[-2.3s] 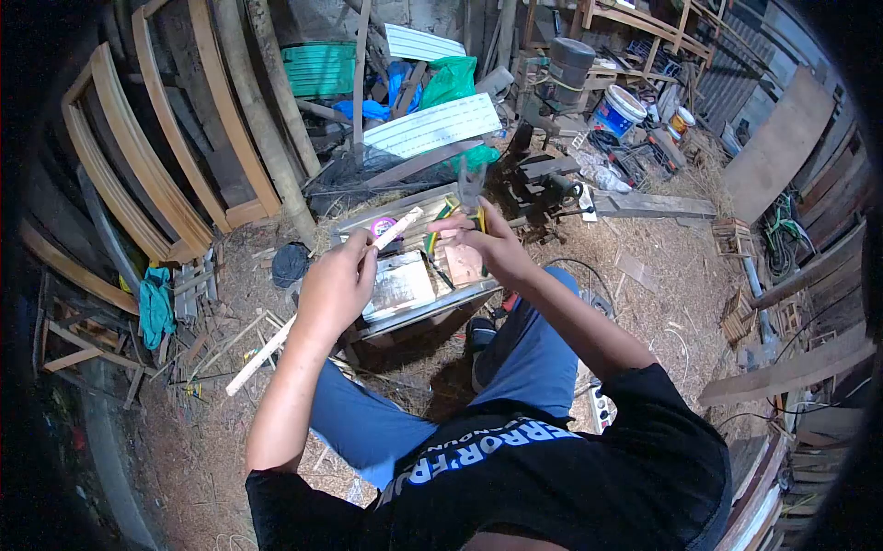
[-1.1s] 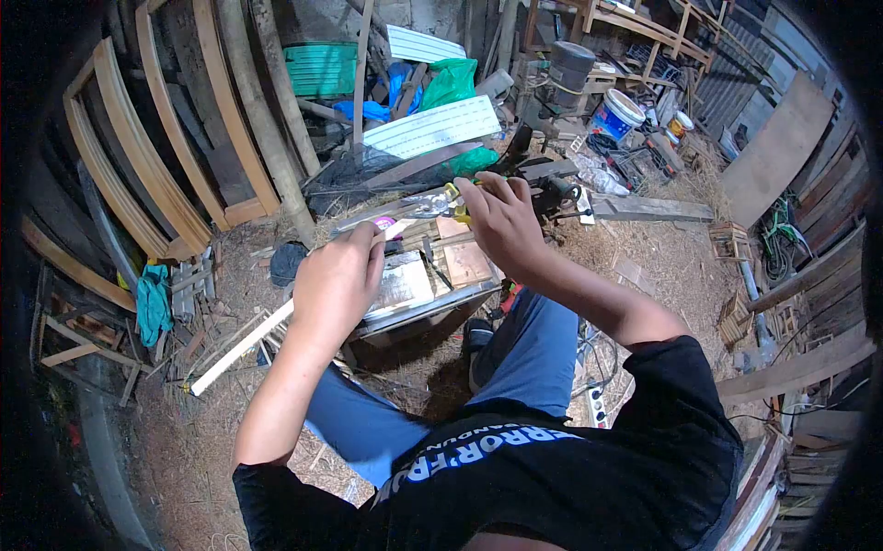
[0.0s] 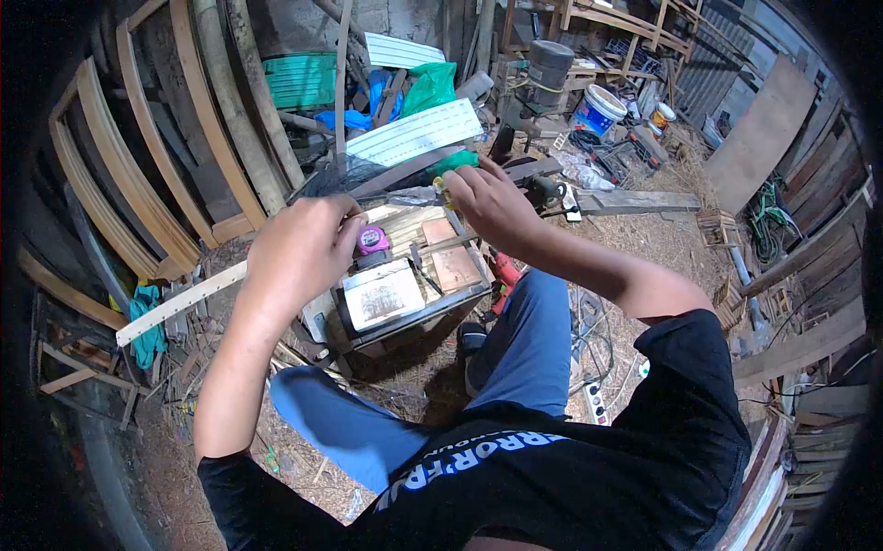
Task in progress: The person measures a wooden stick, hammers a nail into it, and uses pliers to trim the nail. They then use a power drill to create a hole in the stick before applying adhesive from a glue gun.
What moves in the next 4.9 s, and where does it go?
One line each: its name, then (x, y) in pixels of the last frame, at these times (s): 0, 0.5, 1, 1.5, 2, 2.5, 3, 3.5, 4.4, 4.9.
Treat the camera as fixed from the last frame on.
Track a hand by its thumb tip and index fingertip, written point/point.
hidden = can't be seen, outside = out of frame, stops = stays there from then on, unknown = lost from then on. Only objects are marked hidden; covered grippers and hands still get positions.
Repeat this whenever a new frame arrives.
thin pale wooden stick: (252, 267) (289, 263) (352, 283) (340, 294) (332, 303) (347, 303) (351, 288) (340, 283) (332, 300) (343, 310)
green and yellow pliers: (436, 196) (459, 212) (500, 242) (482, 234) (468, 220) (485, 221) (466, 248) (465, 239) (449, 261) (455, 261)
wooden-handled hammer: (447, 244) (447, 244) (447, 244) (447, 244) (447, 244) (447, 244) (447, 244) (447, 244) (447, 244) (454, 227)
left hand: (356, 224)/(349, 218) (381, 231)/(376, 222) (421, 250)/(412, 246) (412, 253)/(403, 245) (403, 249)/(392, 248) (387, 265)/(383, 258) (368, 269)/(367, 267) (368, 257)/(366, 249) (374, 283)/(371, 278) (385, 289)/(383, 282)
right hand: (459, 199)/(451, 181) (466, 226)/(473, 206) (477, 252)/(486, 252) (474, 248)/(484, 229) (478, 237)/(483, 222) (463, 234)/(478, 250) (456, 260)/(454, 258) (450, 250)/(441, 242) (456, 276)/(452, 252) (469, 241)/(464, 231)

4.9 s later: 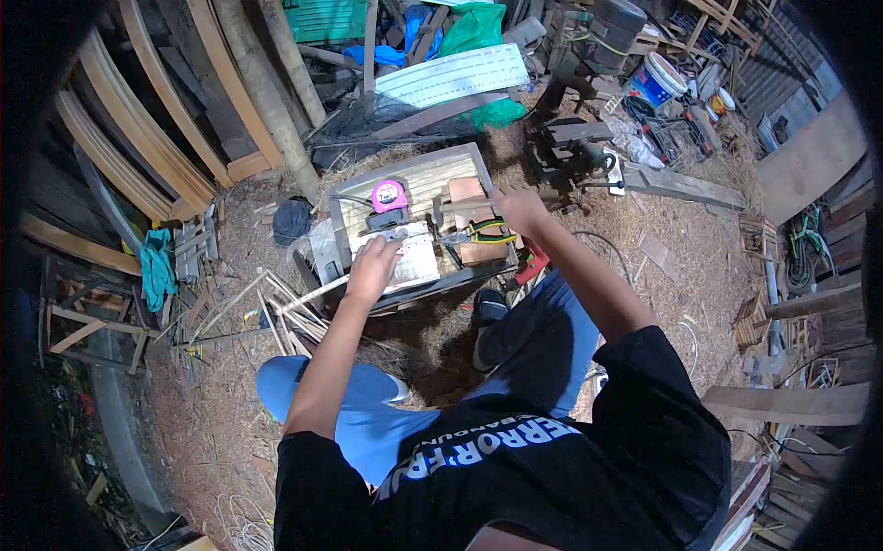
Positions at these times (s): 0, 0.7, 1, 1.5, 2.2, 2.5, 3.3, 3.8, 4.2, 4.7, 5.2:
wooden-handled hammer: (483, 202) (441, 268) (443, 277) (442, 278) (437, 275) (443, 274) (450, 266) (455, 261) (464, 250) (452, 263) (429, 255)
right hand: (500, 209)/(496, 197) (477, 272)/(486, 276) (477, 278)/(486, 282) (476, 281)/(484, 283) (476, 281)/(483, 284) (475, 284)/(482, 289) (484, 269)/(477, 280) (491, 259)/(482, 279) (493, 257)/(485, 273) (486, 267)/(494, 270) (479, 262)/(487, 263)

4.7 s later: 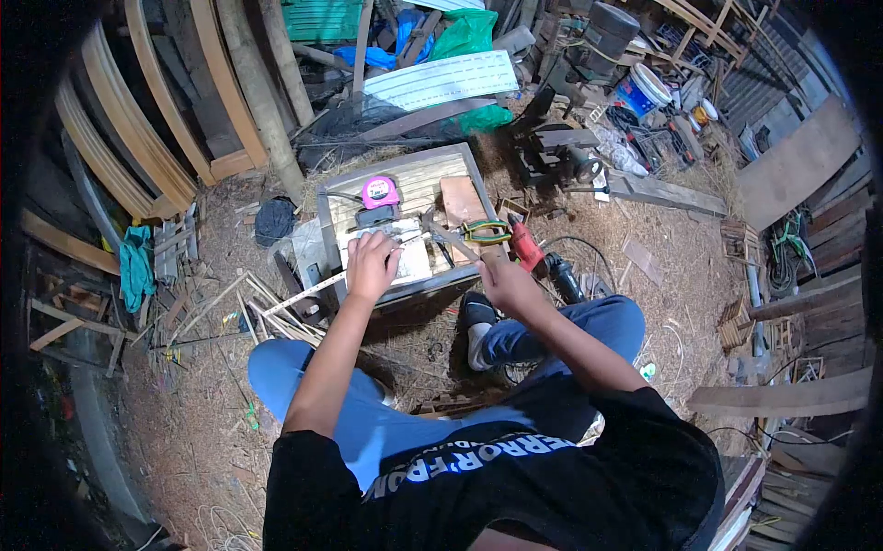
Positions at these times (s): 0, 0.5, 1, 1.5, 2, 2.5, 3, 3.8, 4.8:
thin pale wooden stick: (342, 275) (341, 276) (340, 276) (342, 275) (343, 274) (371, 256) (350, 263) (323, 296) (342, 291)
green and yellow pliers: (477, 231) (477, 231) (477, 231) (477, 231) (477, 231) (471, 234) (469, 237) (479, 252) (528, 221)
wooden-handled hammer: (462, 247) (427, 237) (438, 245) (446, 257) (493, 204) (621, 216) stops
left hand: (399, 253)/(395, 250) (399, 252)/(394, 249) (399, 250)/(394, 248) (400, 252)/(394, 249) (396, 245)/(390, 239) (365, 206)/(373, 206) (334, 203)/(355, 198) (390, 235)/(402, 252) (402, 230)/(403, 219)
right hand: (480, 264)/(488, 267) (476, 257)/(484, 259) (478, 271)/(486, 272) (480, 267)/(487, 272) (471, 202)/(475, 193) (476, 248)/(478, 225) (481, 244)/(479, 228) (496, 268)/(465, 268) (509, 242)/(530, 235)

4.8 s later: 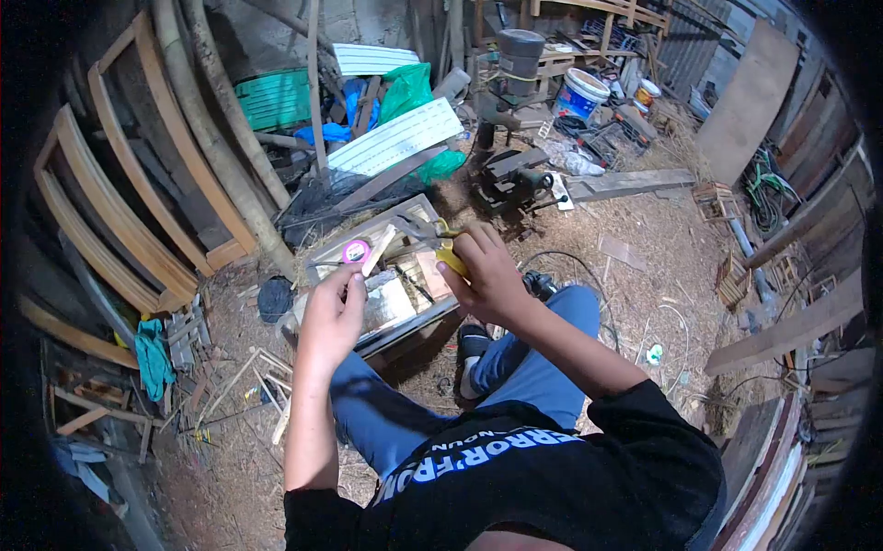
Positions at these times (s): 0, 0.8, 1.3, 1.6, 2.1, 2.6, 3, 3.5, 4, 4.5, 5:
thin pale wooden stick: (328, 328) (352, 320) (337, 320) (326, 324) (317, 310) (329, 302) (336, 305) (325, 312) (317, 313) (278, 257) (302, 267)
green and yellow pliers: (441, 245) (438, 235) (444, 267) (445, 278) (453, 278) (448, 277) (444, 258) (446, 266) (461, 264) (447, 264) (442, 268)
left hand: (360, 275)/(363, 268) (381, 272)/(383, 266) (372, 285)/(375, 270) (370, 296)/(375, 278) (358, 296)/(357, 283) (363, 289)/(361, 275) (366, 280)/(361, 268) (349, 281)/(346, 280) (338, 287)/(340, 280) (253, 234)/(245, 223) (229, 267)/(235, 261)
right hand: (444, 266)/(458, 256) (434, 252)/(460, 220) (445, 301)/(426, 271) (440, 311)/(438, 313) (449, 309)/(450, 317) (428, 303)/(441, 304) (442, 271)/(448, 258) (434, 269)/(421, 278) (442, 272)/(458, 283) (428, 275)/(437, 275) (417, 278)/(418, 274)

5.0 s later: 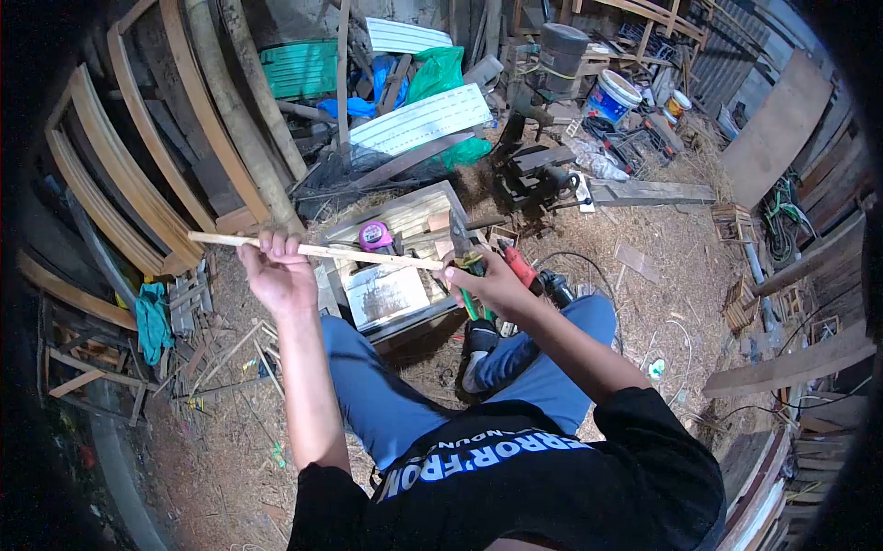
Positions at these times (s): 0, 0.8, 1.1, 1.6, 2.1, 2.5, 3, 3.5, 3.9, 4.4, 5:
thin pale wooden stick: (320, 251) (345, 258) (379, 266) (351, 280) (350, 267) (357, 293) (355, 302) (360, 309) stops
green and yellow pliers: (469, 266) (477, 248) (478, 248) (475, 253) (460, 261) stops
wooden-handled hammer: (444, 233) (444, 233) (444, 233) (444, 233) (453, 223) (453, 220) (439, 275) (437, 292) (437, 291) (437, 280) (438, 300)
left hand: (240, 244)/(247, 238) (269, 241)/(283, 244) (353, 259)/(317, 226) (380, 260)/(379, 250) (378, 262)/(380, 249) (385, 285)/(391, 272) (404, 276)/(401, 268) (406, 285)/(401, 282) stops
right hand: (442, 274)/(443, 269) (448, 255)/(446, 255) (452, 245)/(453, 251) (465, 263)/(473, 254) (467, 235)/(466, 219) (468, 237)/(474, 235) (473, 297)/(474, 310) (469, 318)/(473, 332) stops

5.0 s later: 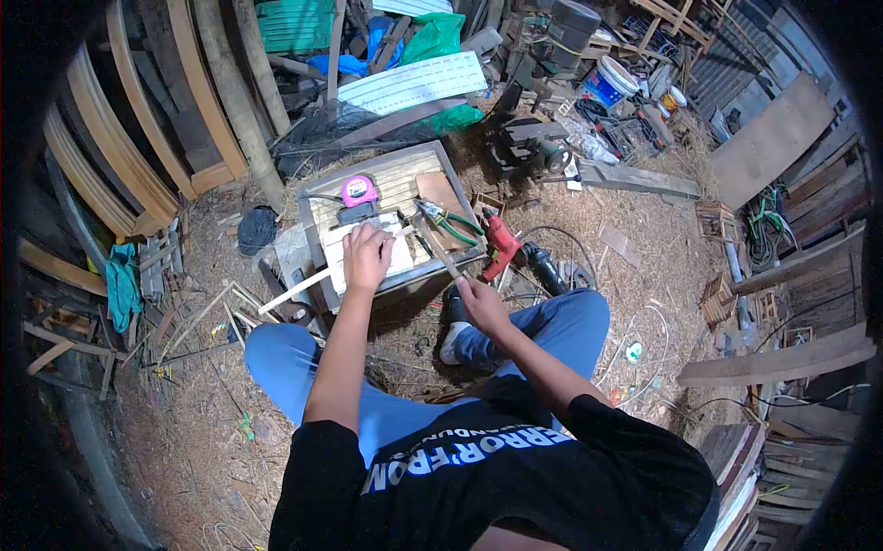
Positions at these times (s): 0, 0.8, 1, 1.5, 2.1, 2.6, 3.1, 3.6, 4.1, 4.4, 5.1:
thin pale wooden stick: (337, 267) (339, 266) (339, 266) (340, 265) (339, 266) (339, 265) (337, 264) (342, 257) (345, 274) (346, 280) (299, 294)
green and yellow pliers: (447, 220) (447, 220) (447, 220) (447, 220) (447, 220) (447, 220) (447, 220) (447, 220) (439, 215) (444, 220) (441, 251)
wooden-handled hammer: (440, 251) (450, 243) (448, 241) (455, 241) (442, 251) (450, 255) (456, 259) (444, 201) (444, 187) stops
left hand: (391, 241)/(387, 240) (391, 241)/(387, 237) (391, 239)/(386, 236) (391, 239)/(387, 237) (392, 239)/(388, 237) (391, 239)/(389, 236) (387, 245)/(388, 238) (383, 230)/(384, 219) (349, 216)/(358, 213) (346, 226)/(353, 223) (353, 235)/(358, 234)
right hand: (460, 277)/(465, 292) (466, 275)/(465, 300) (461, 279)/(461, 301) (459, 281)/(456, 302) (452, 283)/(452, 304) (459, 285)/(453, 309) (467, 287)/(463, 311) (461, 227)/(466, 222) (446, 228)/(448, 207) (446, 233)/(453, 216) (470, 232)/(446, 266)

